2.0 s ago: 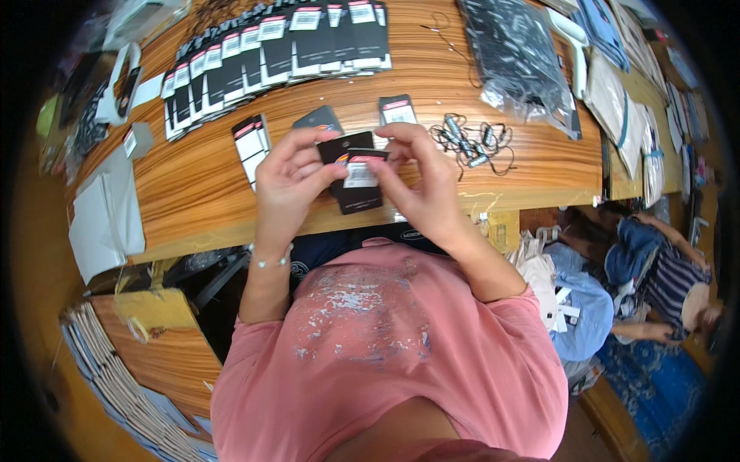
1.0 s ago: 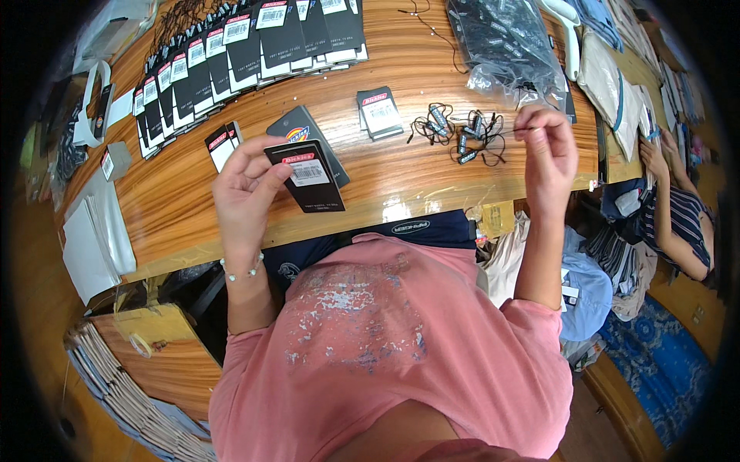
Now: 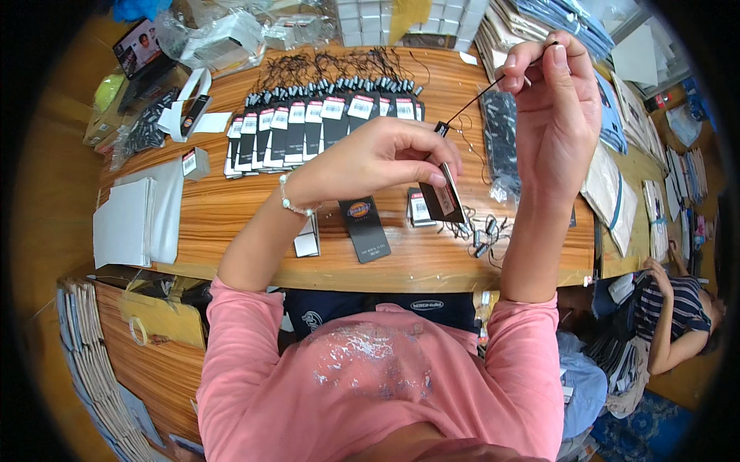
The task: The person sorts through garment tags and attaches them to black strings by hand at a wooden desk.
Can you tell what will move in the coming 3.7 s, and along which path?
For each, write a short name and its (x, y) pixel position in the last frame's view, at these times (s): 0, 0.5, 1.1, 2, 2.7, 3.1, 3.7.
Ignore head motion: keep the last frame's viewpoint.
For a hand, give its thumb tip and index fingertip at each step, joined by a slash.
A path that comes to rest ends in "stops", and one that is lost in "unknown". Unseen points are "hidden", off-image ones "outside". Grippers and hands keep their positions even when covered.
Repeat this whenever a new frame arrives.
black hang tag with small barcode card: (443, 196) (389, 95) (365, 82) (375, 78) (362, 79) (353, 69) (348, 81)
black string with plastic seal: (472, 102) (495, 44) (386, 114) (398, 121) hidden hidden hidden
left hand: (439, 178)/(449, 180) (376, 87)/(384, 79) (358, 73)/(356, 49) (377, 87)/(375, 66) (354, 79)/(355, 59) (337, 75)/(339, 57) (343, 73)/(350, 60)
right hand: (564, 56)/(547, 39) (508, 49)/(504, 36) (394, 81)/(411, 59) (398, 80)/(415, 54) (387, 73)/(397, 45) (375, 81)/(380, 59) (373, 72)/(365, 69)

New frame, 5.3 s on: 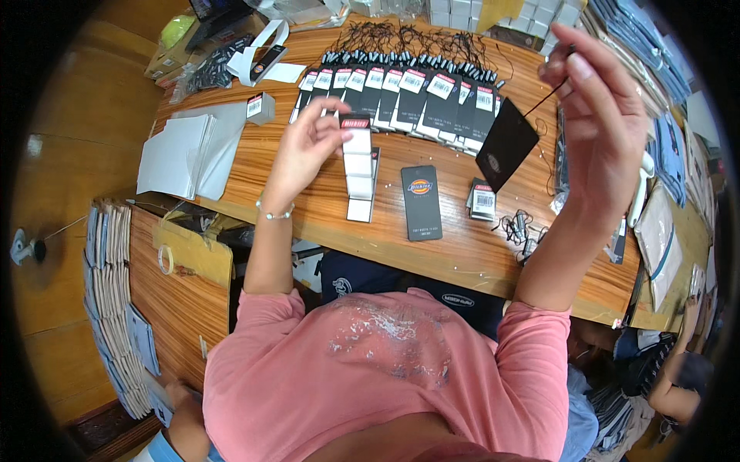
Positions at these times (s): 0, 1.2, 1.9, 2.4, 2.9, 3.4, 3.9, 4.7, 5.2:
black hang tag with small barcode card: (506, 144) (440, 143) (442, 129) (438, 111) (444, 111) (468, 113) (498, 77) (478, 110) (463, 104)
black string with plastic seal: (550, 95) (481, 85) (474, 81) (473, 81) (472, 55) (517, 48) (526, 42) (531, 53) (504, 66)
narrow white sticker tag: (357, 156) (460, 58) (458, 47) (460, 45) (457, 42) (472, 73) (483, 102) (432, 135) (418, 129)
left hand: (353, 135)/(349, 111) (467, 69)/(476, 40) (457, 55)/(474, 34) (462, 53)/(475, 36) (453, 48)/(465, 33) (453, 53)/(476, 48) (445, 47)/(488, 62) (493, 77)/(506, 64) (497, 95)/(495, 67)
right hand: (582, 68)/(561, 28) (489, 55)/(507, 25) (486, 49)/(504, 28) (484, 44)/(506, 25) (480, 49)/(477, 33) (582, 39)/(569, 31) (598, 43)/(581, 32) (597, 48)/(588, 39) (600, 49)/(589, 39)

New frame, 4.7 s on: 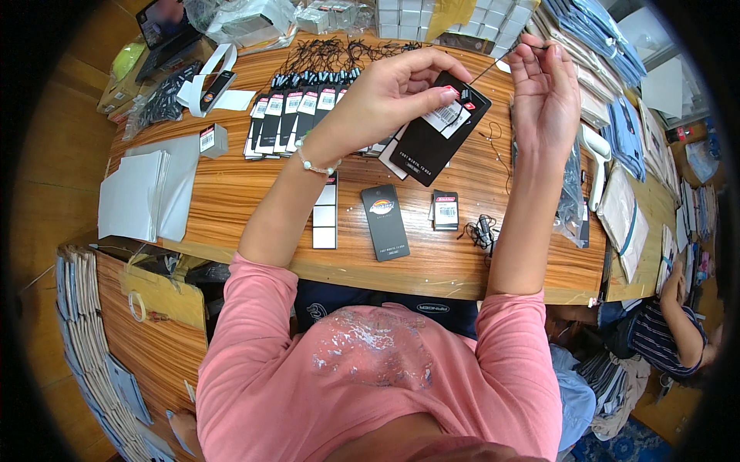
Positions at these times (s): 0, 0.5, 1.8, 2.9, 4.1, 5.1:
black hang tag with small barcode card: (439, 129) (425, 126) (415, 103) (425, 95) (407, 112) (406, 126)
black string with plastic seal: (490, 66) (464, 82) (436, 66) (400, 52) (408, 58) (407, 64)
narrow white sticker tag: (395, 159) (382, 157) hidden (418, 103) (401, 120) (387, 129)
left hand: (453, 95)/(466, 79) (459, 114)/(457, 85) (436, 76)/(426, 61) (415, 57)/(421, 44) (411, 68)/(413, 43) (410, 70)/(415, 50)
right hand: (557, 53)/(548, 46) (560, 54)/(549, 45) (559, 52)/(547, 42) (462, 55)/(454, 55) (447, 68)/(454, 54) (438, 80)/(446, 63)

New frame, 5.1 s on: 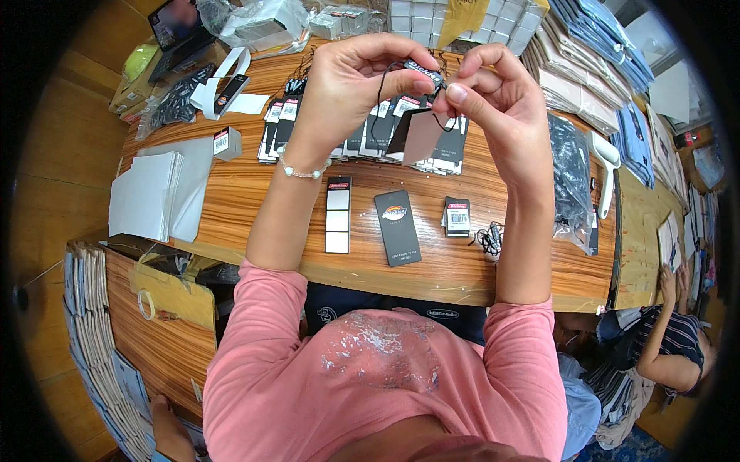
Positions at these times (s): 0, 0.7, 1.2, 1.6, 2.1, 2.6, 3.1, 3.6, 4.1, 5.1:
black hang tag with small barcode card: (421, 134) (424, 147) (432, 157) (441, 150) (449, 119) (437, 111) (359, 86) (316, 96) (449, 126) (446, 133)
black string with plastic seal: (422, 73) (423, 78) (436, 81) (416, 59) (522, 67) (514, 62) (463, 66) (372, 42) (464, 60) (454, 82)
narrow white sticker tag: (402, 136) hidden hidden hidden (403, 139) (367, 129) (331, 121) (310, 128) (448, 161) (441, 161)
left hand: (425, 78)/(430, 58) (425, 86)/(430, 67) (436, 93)/(438, 66) (437, 80)/(439, 45) (459, 97)/(454, 71) (471, 129)/(467, 63) (397, 86)/(399, 52) (324, 67)/(326, 59) (451, 98)/(448, 90) (446, 100)/(443, 86)
right hand: (453, 89)/(460, 72) (442, 91)/(437, 61) (467, 77)/(450, 56) (424, 93)/(404, 93) (506, 45)/(469, 45) (492, 44)/(457, 47) (442, 45)/(425, 41) (385, 23)/(374, 28) (494, 8)/(478, 16) (457, 58)/(454, 54)

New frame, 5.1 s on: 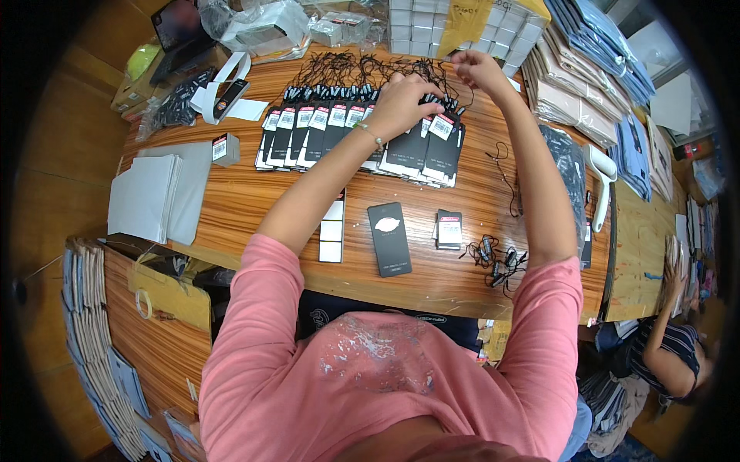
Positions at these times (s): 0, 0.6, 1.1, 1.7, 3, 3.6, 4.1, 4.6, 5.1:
black hang tag with small barcode card: (441, 144) (446, 142) (449, 142) (458, 135) (463, 142) (441, 129) (469, 124) (478, 119) (479, 120)
black string with plastic seal: (451, 92) (449, 103) (448, 102) (450, 102) (458, 99) (468, 69) (486, 68) (476, 59) (460, 79)
narrow white sticker tag: (435, 172) (440, 173) (440, 170) (444, 162) (444, 157) (465, 156) (445, 135) (483, 158) (490, 146)
left hand: (441, 111)/(439, 97) (434, 121)/(435, 108) (434, 126)/(433, 107) (437, 121)/(439, 108) (455, 97)/(456, 93) (473, 56)/(474, 52) (494, 55)/(497, 52) (471, 37)/(473, 36) (456, 67)/(453, 56)
right hand: (454, 67)/(451, 63) (449, 120)/(456, 113) (451, 121)/(455, 113) (462, 111)/(466, 107) (468, 116)/(470, 110) (469, 113)/(464, 101) (472, 90)/(465, 88) (477, 90)/(475, 62) (471, 98)/(462, 87)

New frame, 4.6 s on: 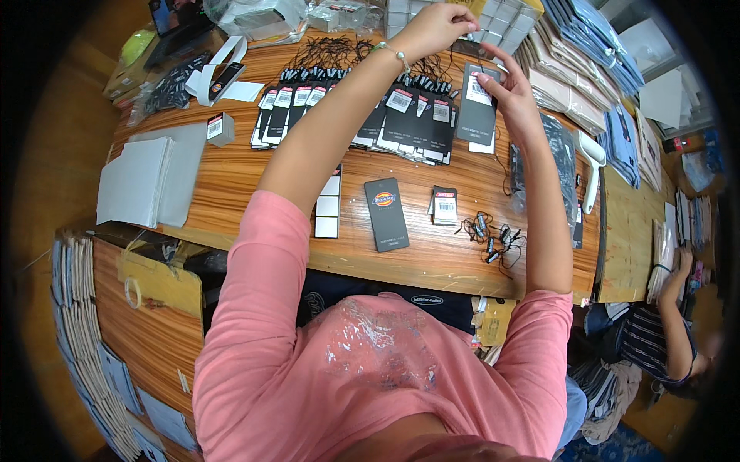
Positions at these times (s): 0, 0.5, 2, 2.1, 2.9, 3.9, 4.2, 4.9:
black hang tag with small barcode card: (478, 105) (477, 109) (444, 128) (444, 128) (442, 118) stops
black string with plastic seal: (479, 49) (462, 68) (451, 87) (453, 88) stops
narrow white sticker tag: (482, 141) (488, 132) (462, 143) (462, 144) (459, 142) hidden hidden (449, 141)
left hand: (475, 29)/(476, 28) (458, 57)/(456, 47) (452, 99)/(458, 84) (453, 96)/(457, 82) (454, 163)/(462, 148) (460, 161)/(456, 150) (457, 161)/(458, 148) (387, 214)/(376, 179)
right hand: (479, 76)/(477, 52) (471, 87)/(462, 77) (461, 107)/(458, 100) (461, 107)/(458, 100) (468, 101)/(458, 95) (472, 88)/(466, 82) (477, 87)/(473, 83) (463, 208)/(466, 192)

